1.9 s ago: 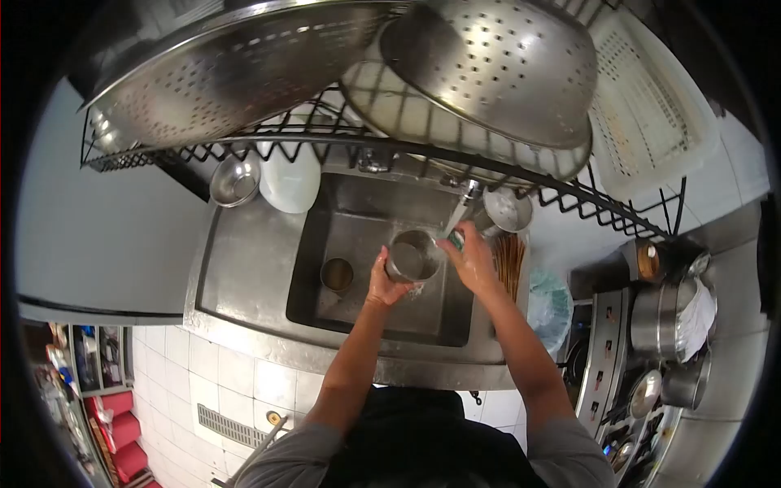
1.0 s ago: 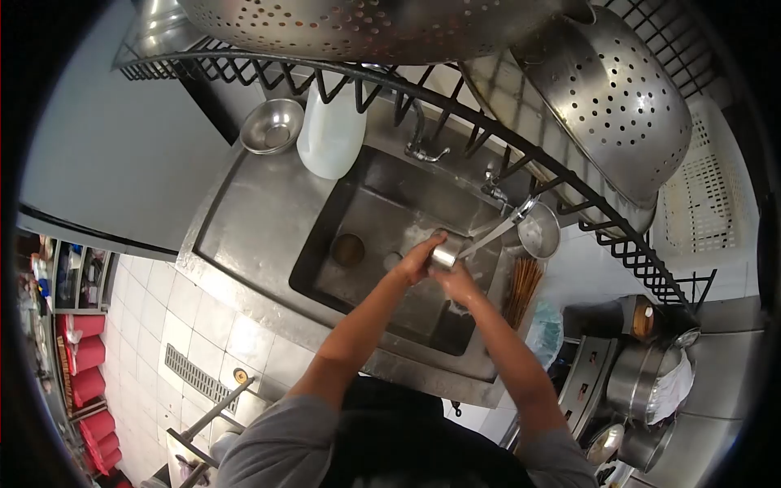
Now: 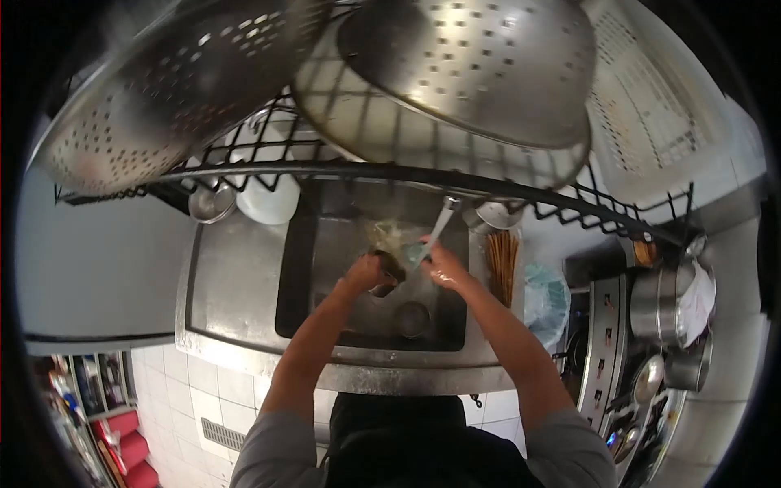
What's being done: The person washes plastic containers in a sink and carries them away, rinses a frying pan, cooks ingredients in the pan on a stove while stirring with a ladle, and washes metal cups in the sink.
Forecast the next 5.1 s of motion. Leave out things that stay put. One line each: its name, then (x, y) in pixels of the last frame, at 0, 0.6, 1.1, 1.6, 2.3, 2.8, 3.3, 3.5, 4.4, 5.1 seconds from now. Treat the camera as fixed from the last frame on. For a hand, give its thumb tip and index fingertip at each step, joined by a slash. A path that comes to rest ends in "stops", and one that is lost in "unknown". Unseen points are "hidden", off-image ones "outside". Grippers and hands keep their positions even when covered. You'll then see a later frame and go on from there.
steel cup: (384, 272) (415, 262) (410, 252) (409, 252) (414, 251) (417, 265) (424, 271) (412, 248) (415, 265) (434, 255)
green scouring pad: (414, 253) hidden hidden hidden hidden hidden hidden (435, 239) hidden hidden
left hand: (392, 277)/(387, 261) (398, 238)/(408, 244) (387, 230)/(401, 237) (402, 221)/(415, 235) (388, 221)/(408, 228) (394, 262)/(397, 260) (403, 278)/(407, 272) (386, 252)/(392, 244) (391, 239)/(401, 242) (436, 286)/(427, 277)
right hand: (423, 260)/(431, 243) (411, 286)/(404, 274) (396, 275)/(389, 265) (409, 286)/(408, 276) (397, 273)/(396, 260) (406, 234)/(419, 215) (419, 242)/(415, 236) (425, 232)/(414, 231) (417, 241)/(410, 230) (441, 242)/(435, 244)

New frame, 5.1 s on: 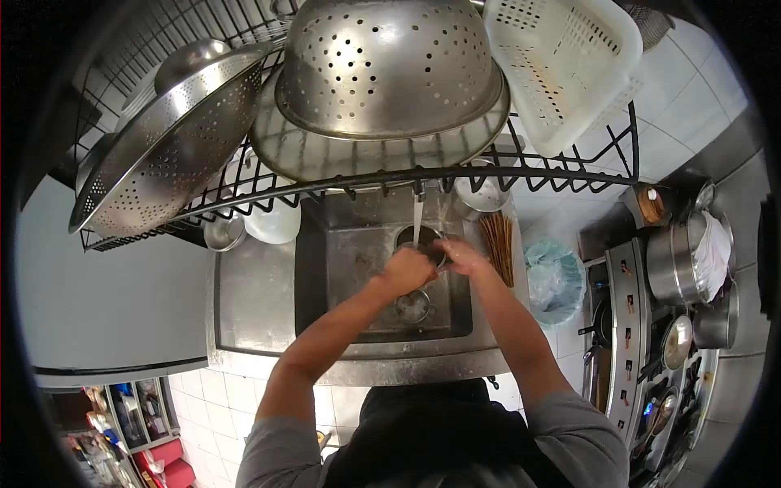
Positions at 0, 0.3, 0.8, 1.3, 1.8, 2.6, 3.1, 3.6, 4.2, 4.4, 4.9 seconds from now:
small steel cup: (411, 306) (411, 306) (411, 306) (411, 306) (411, 306) (411, 306) (422, 295) (418, 275) (405, 278) (403, 272) (434, 244)
steel cup: (421, 246) (401, 254) (395, 258) (395, 258) (420, 240) (422, 252) (403, 270) (457, 285) (438, 298) (437, 286) (458, 331)
left hand: (432, 276)/(423, 268) (372, 245)/(379, 232) (370, 244)/(398, 241) (377, 224)/(397, 226) (416, 226)/(409, 214) (407, 305)/(403, 293) (411, 288)/(406, 285) (408, 251)/(418, 266) (397, 251)/(402, 271) (406, 291)/(401, 272) (423, 263)/(419, 249)
right hand: (432, 234)/(429, 237) (412, 249)/(427, 244) (398, 301)/(382, 262) (396, 278)/(396, 270) (427, 239)/(425, 240) (420, 278)/(422, 273) (408, 259)/(412, 252) (481, 267)/(464, 268) (444, 307)/(455, 305) (443, 297)/(452, 294) (462, 350)/(473, 348)

